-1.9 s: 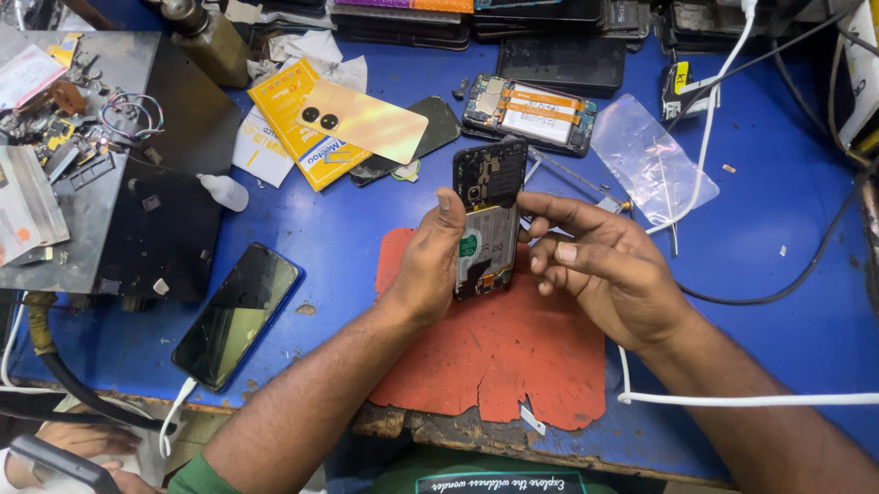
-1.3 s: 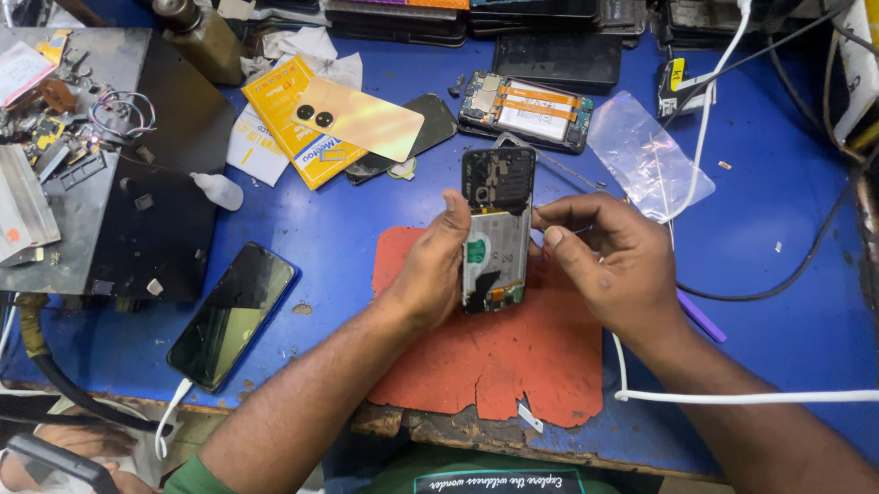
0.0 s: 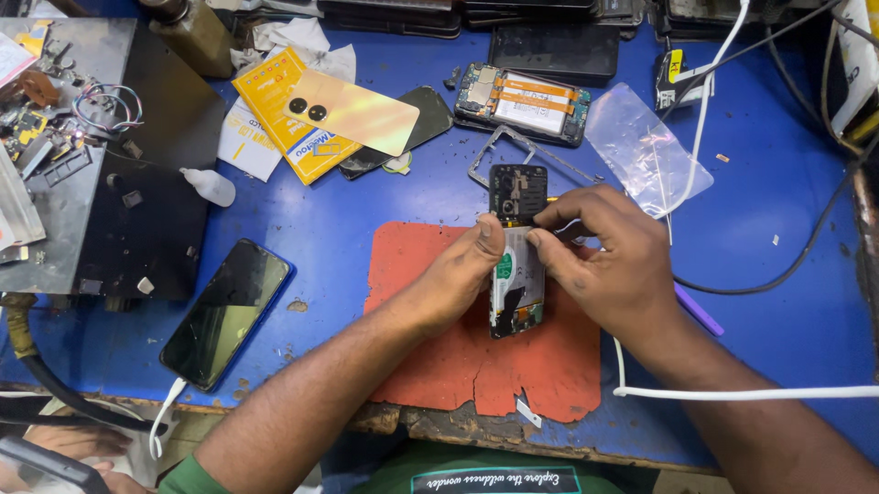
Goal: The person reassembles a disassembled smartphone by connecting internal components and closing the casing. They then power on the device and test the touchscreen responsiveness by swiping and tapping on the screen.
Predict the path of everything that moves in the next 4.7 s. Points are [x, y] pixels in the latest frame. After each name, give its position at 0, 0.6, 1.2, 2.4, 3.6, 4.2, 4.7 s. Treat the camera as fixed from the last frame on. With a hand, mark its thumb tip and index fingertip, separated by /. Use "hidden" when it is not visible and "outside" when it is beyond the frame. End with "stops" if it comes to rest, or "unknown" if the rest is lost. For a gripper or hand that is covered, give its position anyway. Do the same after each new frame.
left hand: [490, 216]/[542, 240] [495, 229]/[541, 261] [495, 222]/[533, 263] [499, 231]/[526, 260] [479, 205]/[535, 248] [462, 186]/[535, 236] [476, 197]/[549, 234]
right hand: [538, 234]/[548, 219] [546, 236]/[564, 225] [531, 239]/[556, 220] [544, 230]/[557, 217] [543, 225]/[549, 210] [538, 232]/[546, 200] [560, 215]/[564, 200]

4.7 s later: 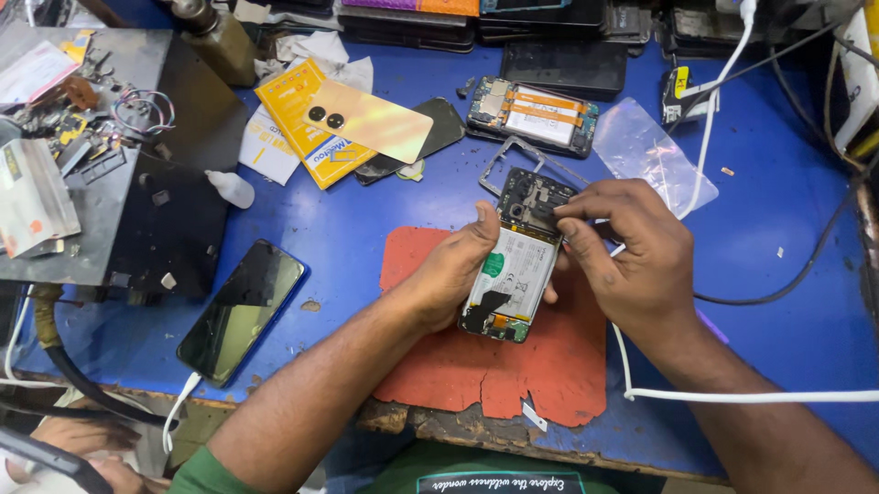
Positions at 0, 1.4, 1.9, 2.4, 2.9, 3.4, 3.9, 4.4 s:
smartphone with open back: [516, 255] [486, 225] [493, 233] [494, 234] [492, 240] [495, 244] [489, 233] [490, 241]
black motherboard cover plate: [536, 203] [494, 176] [503, 190] [506, 195] [506, 202] [511, 205] [495, 185] [492, 185]
left hand: [484, 205]/[554, 242] [443, 172]/[521, 184] [450, 173]/[526, 183] [457, 179]/[528, 209] [456, 182]/[525, 209] [464, 186]/[530, 213] [439, 167]/[517, 184] [444, 170]/[521, 201]
right hand: [566, 224]/[570, 209] [578, 223]/[563, 200] [582, 232]/[551, 187] [583, 233]/[550, 192] [577, 235]/[549, 201] [580, 232]/[554, 206] [587, 219]/[573, 203] [581, 219]/[569, 209]

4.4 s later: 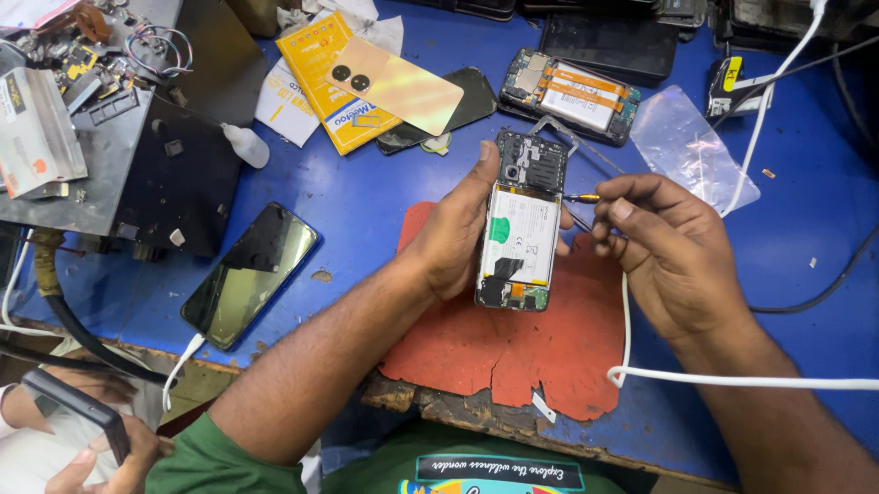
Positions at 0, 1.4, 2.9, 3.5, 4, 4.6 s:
smartphone with open back: [522, 222] [534, 258] [534, 263] [535, 257] [533, 257] [520, 224]
black motherboard cover plate: [530, 163] [558, 200] [558, 204] [593, 187] [617, 173] [622, 168]
left hand: [482, 144]/[558, 184] [520, 182]/[582, 225] [520, 191]/[572, 198] [514, 183]/[583, 236] [516, 182]/[581, 220] [504, 164]/[556, 186]
right hand: [621, 207]/[608, 196] [571, 232]/[579, 191] [564, 234]/[580, 199] [619, 203]/[638, 185] [656, 194]/[634, 169] [653, 190]/[641, 170]

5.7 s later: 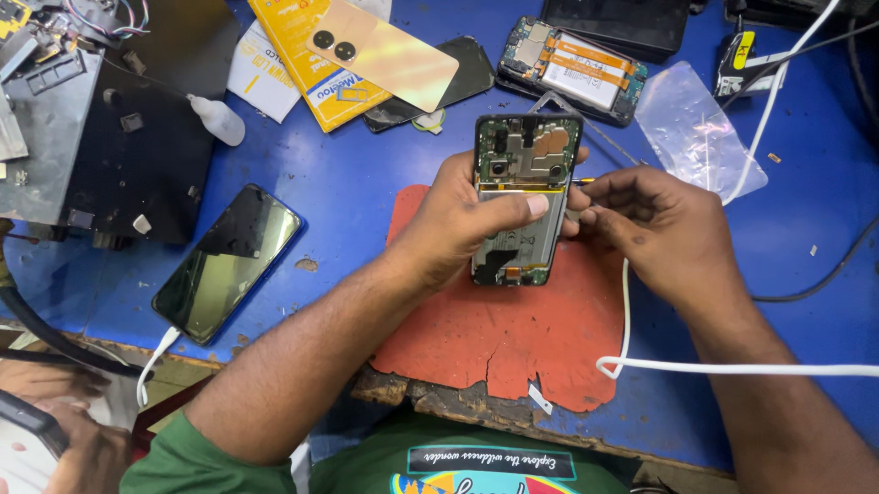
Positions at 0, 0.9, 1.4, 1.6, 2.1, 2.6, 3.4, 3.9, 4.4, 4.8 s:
smartphone with open back: [523, 200] [529, 206] [513, 197] [512, 196] [496, 188] [512, 173] [551, 177] [555, 181] stops
black motherboard cover plate: [577, 217] [568, 226] [563, 230] [562, 233] [560, 230] hidden hidden hidden hidden hidden
left hand: [536, 203]/[566, 156] [559, 225]/[572, 201] [549, 196]/[560, 158] [549, 195]/[559, 158] [529, 172]/[543, 141] [550, 221]/[478, 80] [574, 250]/[520, 97] [578, 251]/[526, 100] [581, 254]/[525, 98] [584, 256]/[524, 100]
right hand: [595, 212]/[590, 193] [583, 218]/[579, 200] [580, 220]/[576, 198] [579, 222]/[576, 201] [571, 228]/[572, 208] [534, 268]/[560, 198] [585, 226]/[588, 219] [586, 230]/[590, 227] stops

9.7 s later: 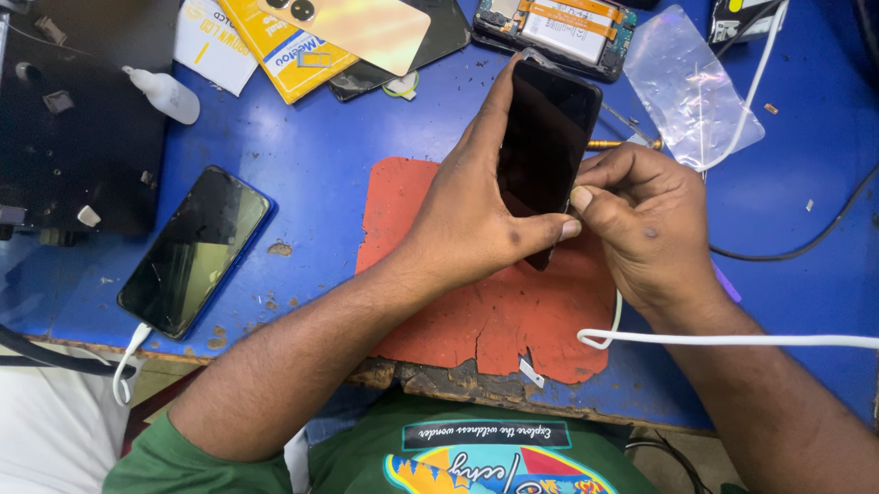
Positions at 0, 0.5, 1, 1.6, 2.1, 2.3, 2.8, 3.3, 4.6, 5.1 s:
smartphone with open back: [544, 151] [545, 149] [545, 151] [547, 151] [493, 118] [507, 109] [524, 113] [520, 117] [525, 128] [511, 92]
left hand: [573, 225]/[509, 52] [573, 225]/[509, 51] [573, 224]/[510, 50] [573, 225]/[511, 50] [542, 164]/[455, 27] [519, 103]/[481, 24] [440, 77]/[560, 80] [442, 73]/[565, 95] [451, 79]/[572, 111] [430, 41]/[566, 63]
right hand: [580, 194]/[584, 188] [583, 192]/[586, 186] [582, 194]/[586, 188] [583, 194]/[586, 187] [557, 207]/[550, 167] [555, 198]/[549, 156] [554, 204]/[551, 144] [628, 159]/[618, 161] [631, 172]/[613, 174] [646, 156]/[626, 161]

